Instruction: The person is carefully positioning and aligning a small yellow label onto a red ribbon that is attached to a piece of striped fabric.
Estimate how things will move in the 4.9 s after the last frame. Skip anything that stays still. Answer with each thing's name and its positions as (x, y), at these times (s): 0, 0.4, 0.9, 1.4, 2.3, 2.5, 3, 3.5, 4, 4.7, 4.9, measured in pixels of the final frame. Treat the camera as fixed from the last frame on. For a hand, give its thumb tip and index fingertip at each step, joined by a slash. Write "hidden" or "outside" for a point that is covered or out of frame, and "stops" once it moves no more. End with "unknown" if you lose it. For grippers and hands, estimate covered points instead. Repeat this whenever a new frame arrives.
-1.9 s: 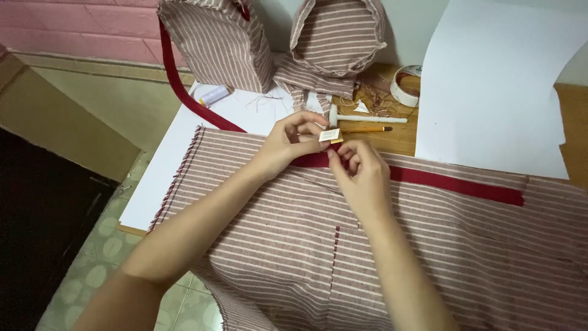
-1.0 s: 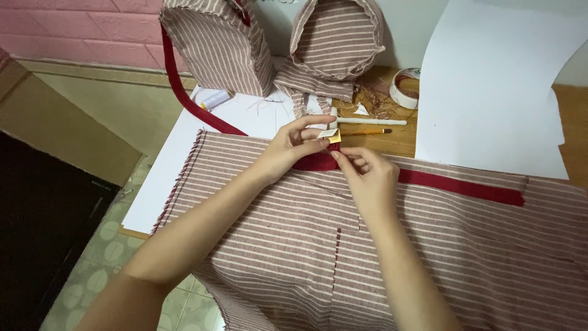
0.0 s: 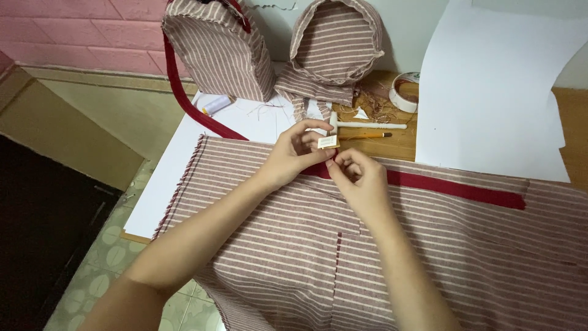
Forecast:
red zipper ribbon with yellow label: (323, 167) (322, 167) (323, 164) (324, 162) (340, 152) (341, 151) (341, 151) (347, 162) (344, 159) (341, 165) (341, 165)
left hand: (335, 155)/(334, 125) (336, 156)/(330, 125) (328, 146)/(316, 122) (325, 144)/(316, 121) (338, 167)/(342, 121) (339, 163)/(343, 120) (344, 167)/(342, 127) (343, 177)/(332, 165) (345, 167)/(331, 146) (340, 161)/(342, 160) (342, 164)/(341, 163)
right hand: (331, 167)/(334, 168) (330, 169)/(333, 171) (332, 169)/(333, 172) (333, 165)/(339, 168) (344, 160)/(341, 162) (341, 162)/(337, 164) (351, 153)/(350, 155) (356, 151)/(353, 155) (353, 150)/(346, 155) (344, 154)/(341, 158) (347, 155)/(343, 156)

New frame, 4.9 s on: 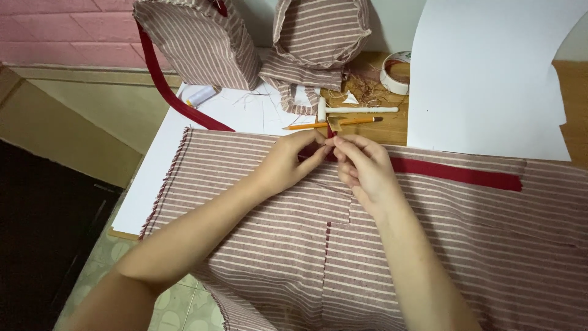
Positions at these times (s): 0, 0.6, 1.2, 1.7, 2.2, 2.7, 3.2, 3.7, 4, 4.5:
red zipper ribbon with yellow label: (331, 150) (329, 142) (327, 150) (329, 152) (326, 146) (322, 140) (322, 145) (320, 144) (320, 146) (327, 149)
left hand: (331, 149)/(331, 148) (329, 147)/(326, 144) (325, 145)/(325, 144) (326, 149)/(325, 147) (323, 141)/(331, 141) (324, 141)/(328, 137) (324, 140)/(326, 129) (321, 134)/(324, 125) (321, 134)/(323, 126) (327, 141)/(330, 130)
right hand: (336, 140)/(333, 141) (336, 139)/(332, 148) (333, 140)/(327, 146) (340, 139)/(332, 143) (334, 140)/(328, 147) (330, 139)/(322, 150) (337, 138)/(327, 152) (335, 138)/(327, 143) (327, 147)/(329, 145) (332, 145)/(334, 142)

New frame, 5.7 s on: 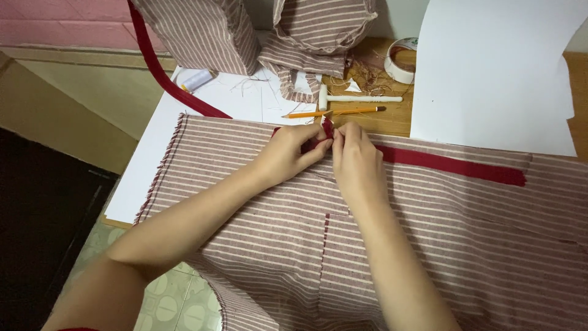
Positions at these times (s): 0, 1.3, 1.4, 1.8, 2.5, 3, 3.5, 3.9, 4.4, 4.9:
red zipper ribbon with yellow label: (328, 132) (317, 141) (319, 137) (322, 137) stops
left hand: (329, 143)/(323, 145) (321, 125)/(326, 119) (321, 122)/(326, 117) (324, 125)/(326, 111) (326, 128)/(326, 117) stops
right hand: (335, 136)/(338, 141) (326, 137)/(331, 132) (327, 132)/(329, 125) (337, 128)/(339, 119) (332, 125)/(334, 125) (335, 124)/(336, 125) (337, 125)/(336, 124) stops

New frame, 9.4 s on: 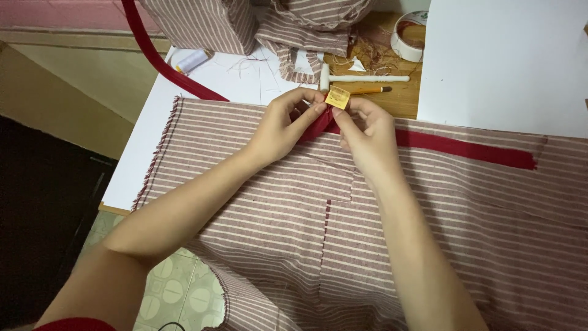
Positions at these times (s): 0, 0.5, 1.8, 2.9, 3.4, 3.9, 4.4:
left hand: (324, 106)/(327, 104) (331, 114)/(330, 93) (326, 118)/(316, 96) (327, 111)/(321, 90) (324, 112)/(323, 90) (330, 115)/(322, 86) (332, 117)/(323, 86)
right hand: (334, 107)/(334, 103) (335, 107)/(340, 104) (331, 115)/(334, 121) (337, 111)/(334, 107) (337, 117)/(334, 108) (336, 127)/(329, 113) (336, 125)/(328, 110)

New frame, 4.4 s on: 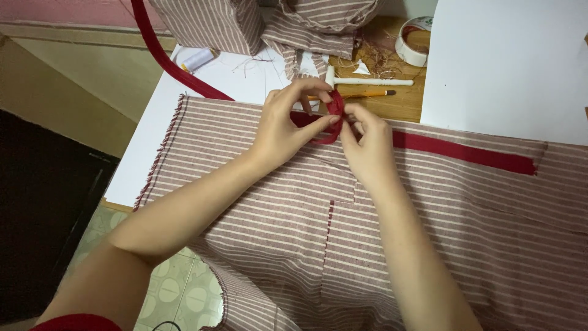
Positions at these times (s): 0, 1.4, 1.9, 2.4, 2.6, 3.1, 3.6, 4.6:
red zipper ribbon with yellow label: (335, 124) (327, 122) (325, 120) (328, 117) stops
left hand: (338, 118)/(331, 87) (333, 110)/(327, 63) (331, 105)/(323, 64) (328, 101)/(319, 66) (332, 103)/(323, 65) (330, 106)/(322, 68) (327, 107)/(321, 69) (326, 103)/(320, 71)
right hand: (342, 127)/(334, 112) (337, 111)/(341, 105) (334, 115)/(337, 108) (335, 108)/(339, 95) (335, 111)/(341, 100) (333, 114)/(345, 106) (336, 116)/(346, 109) (344, 113)/(346, 107)

